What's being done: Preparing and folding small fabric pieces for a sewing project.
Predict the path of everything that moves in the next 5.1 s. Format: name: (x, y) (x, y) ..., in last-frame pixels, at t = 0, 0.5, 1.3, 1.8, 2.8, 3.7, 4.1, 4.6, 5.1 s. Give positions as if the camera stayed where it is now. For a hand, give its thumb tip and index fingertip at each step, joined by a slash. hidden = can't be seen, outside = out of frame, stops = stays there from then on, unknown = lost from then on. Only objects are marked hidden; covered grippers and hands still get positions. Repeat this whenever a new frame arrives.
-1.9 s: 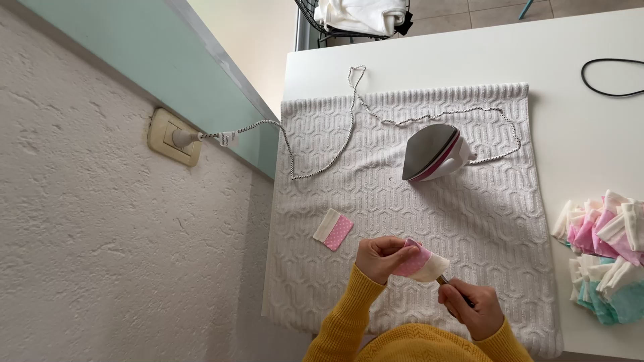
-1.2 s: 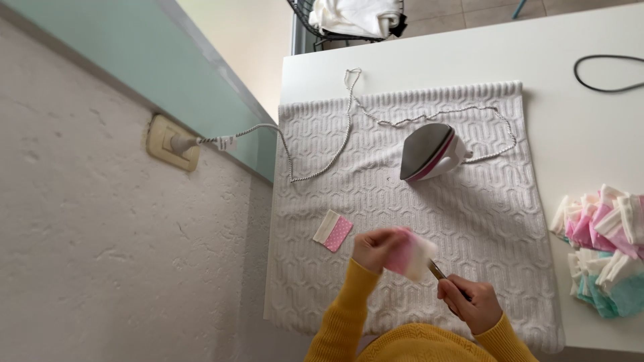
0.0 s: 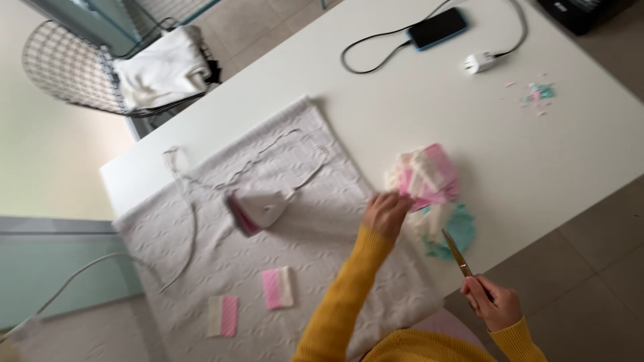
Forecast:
metal scissors: (465, 269) (456, 280) (380, 284) stops
pink polka-dot and cream fabric pouch: (427, 173) (439, 165) (321, 293) (294, 324) (322, 311) (322, 322) (324, 323) (328, 335) (334, 343)
left hand: (405, 209)/(411, 201) (428, 168)/(433, 165) (328, 302)/(330, 296) (295, 314)/(286, 313) (321, 323)/(315, 320) (294, 318)/(305, 327) (296, 324)/(303, 338) (295, 333)/(318, 337) (309, 321)/(319, 336)
right hand: (471, 278)/(466, 294) (467, 291)/(459, 284) (336, 309)/(339, 298) (306, 341)/(304, 335) (321, 298)/(325, 281) (349, 299)/(338, 319) (348, 297)/(343, 318) (347, 297)/(346, 323) (339, 308)/(337, 327)

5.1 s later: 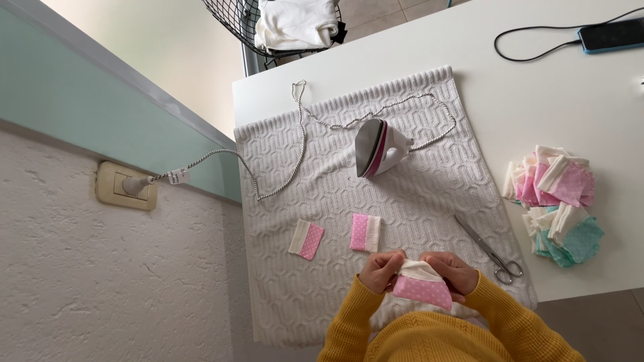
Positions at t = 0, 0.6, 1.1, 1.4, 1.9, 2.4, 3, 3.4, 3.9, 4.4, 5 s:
metal scissors: (490, 252) (490, 252) (490, 252) (490, 252) (486, 242) (473, 254) (479, 290) (469, 295) (435, 272) (440, 276) hidden
pink polka-dot and cream fabric pouch: (422, 284) (420, 275) (421, 265) (418, 242) (420, 236) (424, 239) (420, 242) (419, 239) (415, 240) (424, 254) (424, 261)
left hand: (399, 258)/(403, 275) (403, 257)/(401, 250) (411, 273)/(406, 270) (410, 275)/(411, 268) (417, 252)/(422, 243) (434, 259)/(426, 253) (421, 251)/(418, 251) (412, 267)/(411, 265) (415, 260)/(412, 255) (408, 239)/(407, 232) (403, 243)/(407, 234)
right hand: (432, 257)/(422, 275) (435, 267)/(435, 280) (441, 271)/(437, 262) (458, 264)/(444, 255) (492, 256)/(504, 247) (471, 264)/(469, 262) (487, 297)/(471, 291) (479, 310)/(466, 308) (440, 276)/(430, 282) (441, 277)/(430, 279) (441, 282)/(433, 290)

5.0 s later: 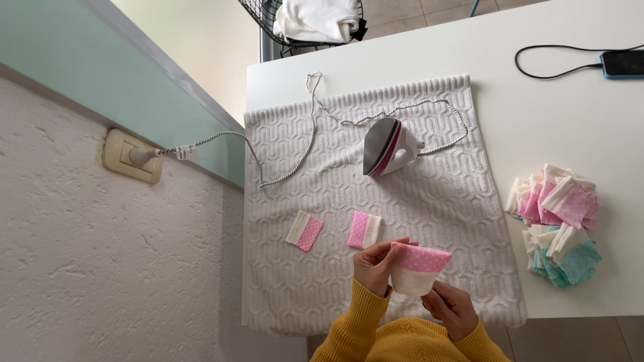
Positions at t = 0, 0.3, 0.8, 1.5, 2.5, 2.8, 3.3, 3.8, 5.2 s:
metal scissors: hidden hidden hidden (439, 299) (446, 280) (448, 274) (459, 245) stops
pink polka-dot and cream fabric pouch: (418, 268) (419, 267) (419, 271) (436, 254) (428, 269) (400, 242) (398, 244) (408, 265) (393, 255)
left hand: (399, 247)/(404, 239) (402, 248)/(406, 239) (402, 251)/(408, 243) (405, 259)/(404, 253) (416, 249)/(419, 248) (385, 224)/(390, 223) (375, 234)/(374, 232) (396, 264)/(390, 245) (373, 261)/(376, 251)
right hand: (431, 291)/(422, 298) (429, 288)/(424, 297) (429, 288)/(424, 294) (448, 287)/(433, 288) (446, 293)/(439, 287) (455, 283)/(451, 273) (453, 258)/(458, 238) (419, 267)/(420, 258) (413, 269)/(420, 240)

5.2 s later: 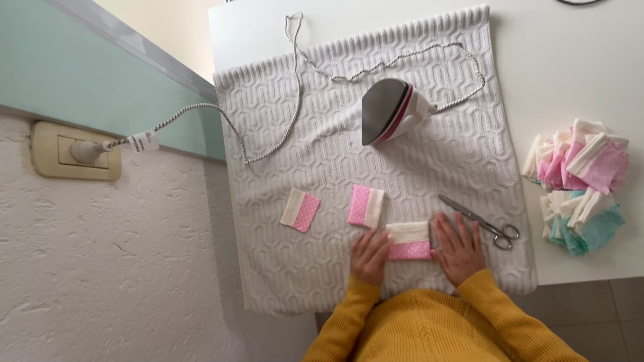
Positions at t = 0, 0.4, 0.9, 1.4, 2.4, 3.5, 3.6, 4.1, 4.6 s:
pink polka-dot and cream fabric pouch: (365, 206) (367, 208) (383, 233) (405, 240) (412, 243) (340, 193) (342, 194) (356, 206) (356, 206)
pink polka-dot and cream fabric pouch: (409, 240) (405, 245) (410, 259) (410, 259) hidden hidden hidden hidden hidden
pink polka-dot and cream fabric pouch: (598, 162) (598, 162) (598, 162) (598, 162) (598, 162) (598, 162) (590, 161) (477, 245) (434, 238)
left hand: (386, 248)/(389, 237) (368, 205)/(345, 187) (372, 235)/(368, 225) (385, 242)/(371, 231) (409, 243)/(390, 220) (386, 210)/(375, 183) (387, 213)/(376, 186) (434, 244)/(438, 232) (418, 246)/(422, 241)
right hand: (430, 252)/(437, 222) (404, 242)/(406, 217) (400, 241)/(399, 229) (414, 240)/(411, 234) (425, 248)/(435, 228) (571, 194)/(596, 180) (563, 187)/(585, 172) (488, 237)/(485, 225) (459, 252)/(480, 236)

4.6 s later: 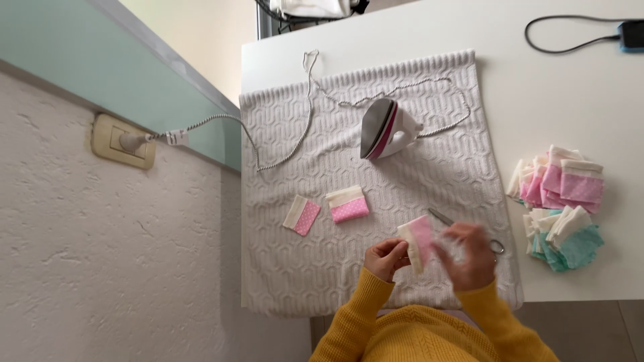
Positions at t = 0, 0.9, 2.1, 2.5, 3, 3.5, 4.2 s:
pink polka-dot and cream fabric pouch: (419, 241) (414, 238) (419, 250) (431, 254) (432, 258) (434, 257) (429, 265)
left hand: (402, 245)/(406, 242) (403, 250)/(402, 242) (412, 243)/(405, 239) (412, 266)/(418, 266) (404, 242)/(416, 257) (405, 243)/(422, 251) (409, 251)/(414, 253)
right hand: (432, 242)/(449, 226) (428, 246)/(429, 237) (418, 249)/(429, 240) (429, 243)/(428, 230) (461, 261)/(443, 265) (457, 253)/(450, 261) (453, 245)/(438, 257)

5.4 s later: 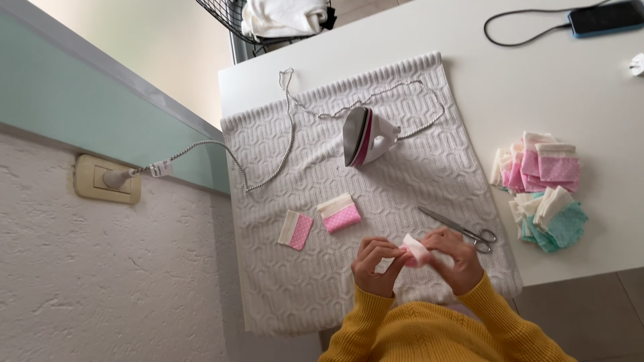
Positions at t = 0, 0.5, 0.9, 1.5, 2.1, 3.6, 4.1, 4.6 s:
metal scissors: (462, 230) (462, 230) (462, 230) (462, 230) (462, 230) (465, 228) (452, 259) (448, 257)
pink polka-dot and cream fabric pouch: (414, 251) (413, 258) (407, 258) (422, 241) (426, 247) (419, 224) (423, 230) (423, 235)
left hand: (410, 254)/(401, 252) (392, 247)/(389, 247) (386, 243)/(383, 242) (401, 273)/(402, 267) (418, 255)/(420, 234) (433, 247)/(419, 230) (422, 237)/(419, 239) (417, 228)/(417, 220)
right hand: (419, 268)/(419, 253) (422, 250)/(419, 246) (416, 256)/(415, 242) (447, 258)/(440, 249) (428, 237)/(437, 236) (468, 236)/(474, 237) (452, 268)/(452, 283) (451, 265)/(446, 265)

